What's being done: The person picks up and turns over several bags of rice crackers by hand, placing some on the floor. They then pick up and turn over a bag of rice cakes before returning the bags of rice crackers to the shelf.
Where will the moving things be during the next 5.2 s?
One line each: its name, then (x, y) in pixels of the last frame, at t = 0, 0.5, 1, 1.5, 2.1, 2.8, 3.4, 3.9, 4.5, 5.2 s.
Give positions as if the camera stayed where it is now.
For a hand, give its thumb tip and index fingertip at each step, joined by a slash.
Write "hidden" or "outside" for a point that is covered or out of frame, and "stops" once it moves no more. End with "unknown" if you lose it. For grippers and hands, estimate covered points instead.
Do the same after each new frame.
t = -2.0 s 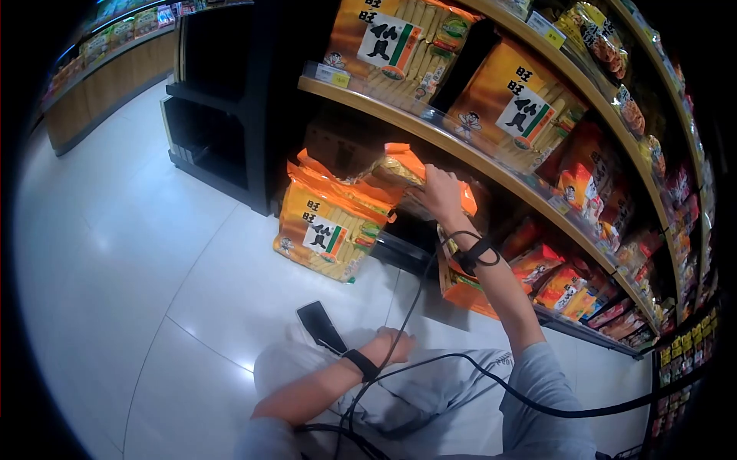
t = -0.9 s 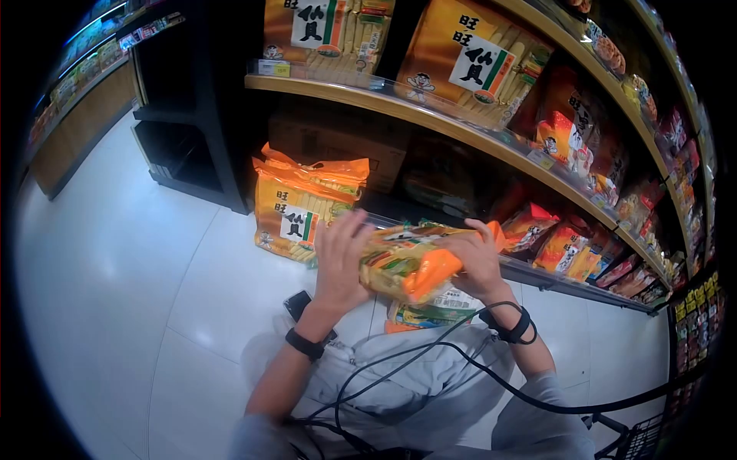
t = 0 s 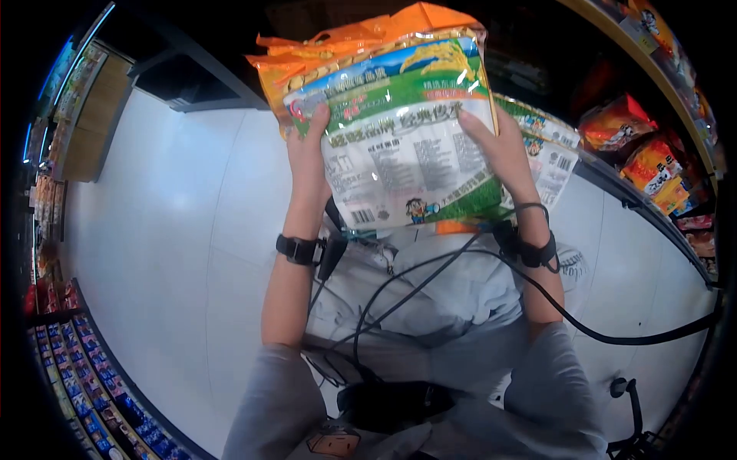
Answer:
orange rice cracker bag: (397, 132) (398, 148) (483, 103) (490, 105) (493, 101) (391, 143) (302, 191) (370, 77) (357, 123) (341, 129)
left hand: (324, 104)/(332, 100) (334, 104)/(343, 99) (400, 158)/(388, 127) (399, 158)/(387, 119) (398, 155)/(385, 121) (293, 104)/(308, 98) (312, 103)/(339, 98) (301, 108)/(306, 100) (303, 133)/(286, 109) (307, 131)/(269, 101)
right hand: (461, 112)/(461, 102) (476, 108)/(475, 104) (561, 102)/(553, 93) (561, 101)/(550, 93) (557, 100)/(549, 93) (483, 211)/(422, 142) (380, 203)/(361, 191) (428, 141)/(436, 113) (418, 166)/(420, 128) (400, 180)/(400, 135)

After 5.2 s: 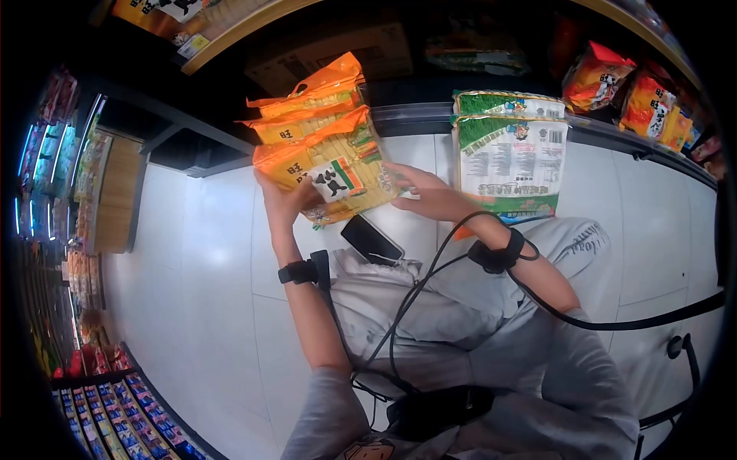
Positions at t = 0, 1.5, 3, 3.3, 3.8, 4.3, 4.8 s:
orange rice cracker bag: (327, 170) (308, 190) stops
orange rice cracker bag: (510, 168) (440, 158) (382, 151) (373, 129) (326, 219) (362, 267) (426, 155)
left hand: (309, 176)/(270, 158) (324, 160)/(320, 147) (317, 157)/(326, 144) (282, 168)/(311, 143) (332, 182)/(378, 166) (330, 195)/(374, 183) unknown
right hand: (396, 199)/(388, 158) (498, 132)/(519, 96) (427, 198)/(429, 208) (436, 251)/(412, 219) (403, 265)/(388, 228) (415, 223)/(417, 186) (519, 141)/(516, 125)

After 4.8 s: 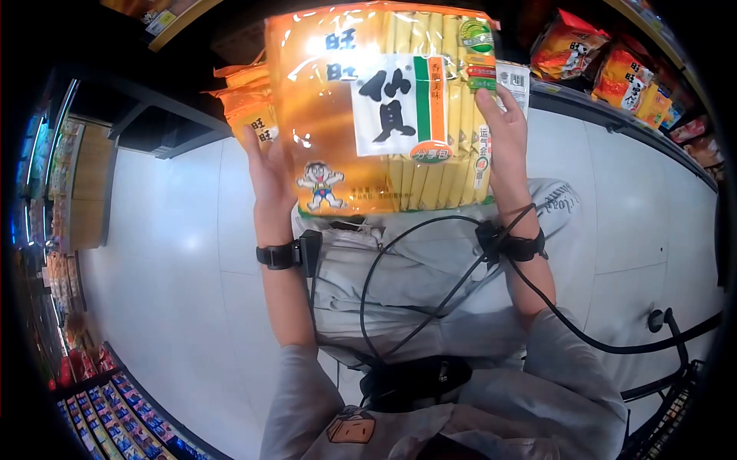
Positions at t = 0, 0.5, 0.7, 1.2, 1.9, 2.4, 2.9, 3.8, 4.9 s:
orange rice cracker bag: (382, 109) (394, 102) (385, 116) (375, 145) (268, 147) (277, 152) (291, 153) (321, 145) (389, 136)
orange rice cracker bag: (514, 85) (514, 85) (514, 85) (514, 85) (514, 85) (514, 85) (460, 122) (476, 122) (551, 138)
right hand: (476, 89)/(475, 78) (466, 107)/(470, 92) (442, 119)/(449, 101) (452, 103)/(452, 93) (423, 115)/(415, 104) (429, 197)/(427, 180) (463, 78)/(455, 42) (493, 100)/(515, 73) (594, 134)/(633, 114)

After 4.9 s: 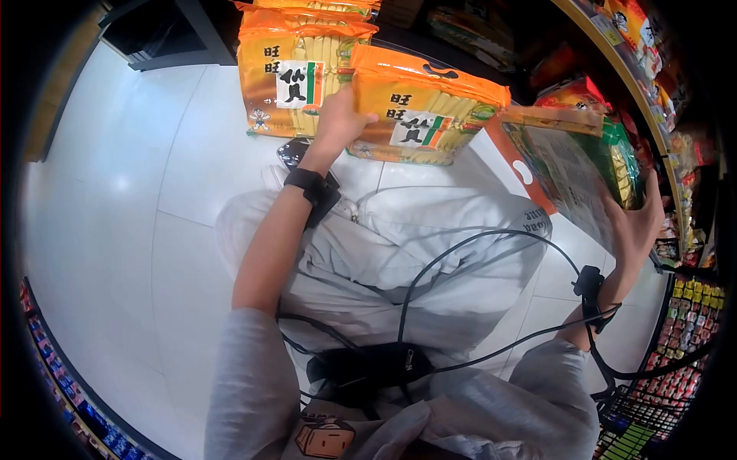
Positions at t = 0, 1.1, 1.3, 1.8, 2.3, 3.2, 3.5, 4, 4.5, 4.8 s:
orange rice cracker bag: (420, 113) (434, 107) (428, 91) (509, 90) stops
orange rice cracker bag: (564, 167) (439, 165) (439, 149) (456, 109) (471, 69) (394, 88) (396, 96) (400, 97) (389, 96) (390, 94)
left hand: (375, 115)/(359, 93) (382, 113)/(379, 90) (387, 107)/(383, 87) (397, 89)/(387, 72) (399, 82)/(354, 57) (340, 50)/(351, 45) (347, 54)/(358, 54) (341, 55)/(358, 57) (328, 54)/(346, 56) (330, 54)/(345, 56)
right hand: (605, 176)/(635, 173) (466, 167)/(476, 138) (473, 150)/(484, 122) (466, 93)/(491, 72) (545, 85)/(572, 88) (495, 108)/(479, 98) (493, 118)/(477, 105) (502, 122)/(484, 104) (450, 135)/(433, 142) (447, 138)/(431, 146)

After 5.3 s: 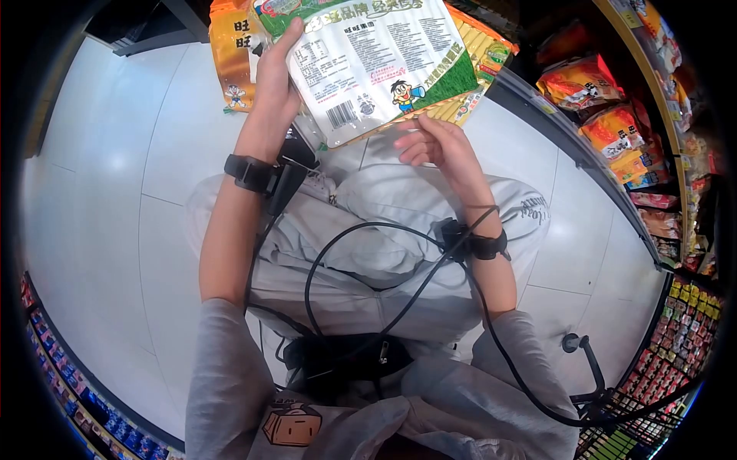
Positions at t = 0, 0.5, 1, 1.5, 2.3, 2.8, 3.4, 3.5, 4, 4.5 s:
orange rice cracker bag: (371, 60) (372, 60) (370, 60) (373, 58) (380, 62) (337, 26) (419, 134) (395, 99) (404, 91) (420, 88)
left hand: (298, 21)/(316, 22) (298, 19)/(317, 21) (296, 20)/(316, 21) (292, 20)/(313, 20) (286, 22)/(314, 18) (298, 46)/(323, 47) (376, 127)/(401, 144) (361, 121)/(384, 131) (352, 70)/(352, 51) (375, 83)/(361, 49)
right hand: (424, 112)/(399, 127) (432, 105)/(407, 116) (433, 103)/(405, 113) (440, 105)/(411, 113) (448, 120)/(417, 116) (434, 118)/(399, 106) (434, 133)/(437, 101) (436, 122)/(443, 97) (476, 99)/(495, 87) (495, 100)/(493, 88)

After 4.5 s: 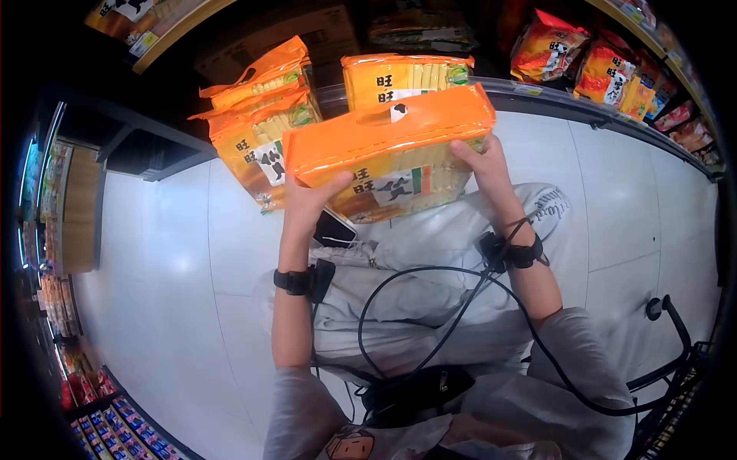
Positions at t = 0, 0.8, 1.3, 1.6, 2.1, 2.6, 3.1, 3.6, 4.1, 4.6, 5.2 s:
orange rice cracker bag: (405, 80) (405, 80) (405, 80) (405, 80) (405, 80) (405, 80) (395, 69) (561, 17) (639, 198) (600, 224) hidden
orange rice cracker bag: (389, 159) (391, 162) (399, 157) (386, 156) (386, 160) (400, 158) (392, 161) (557, 171) (600, 221) (559, 201) (527, 203)
left hand: (352, 173)/(332, 145) (354, 161)/(336, 142) (347, 150)/(323, 131) (338, 162)/(292, 137) (363, 175)/(327, 141) (367, 172)/(333, 138) (370, 179)/(353, 145) (369, 181)/(361, 152) (395, 197)/(385, 164) (403, 209)/(392, 173) (415, 221)/(407, 182)
right hand: (455, 136)/(454, 121) (448, 134)/(445, 126) (447, 131)/(451, 120) (448, 106)/(452, 97) (440, 96)/(456, 94) (445, 99)/(447, 108) (438, 94)/(449, 91) (606, 115)/(632, 100) (629, 223)/(631, 230) (587, 236)/(582, 229) (618, 172)/(610, 162)

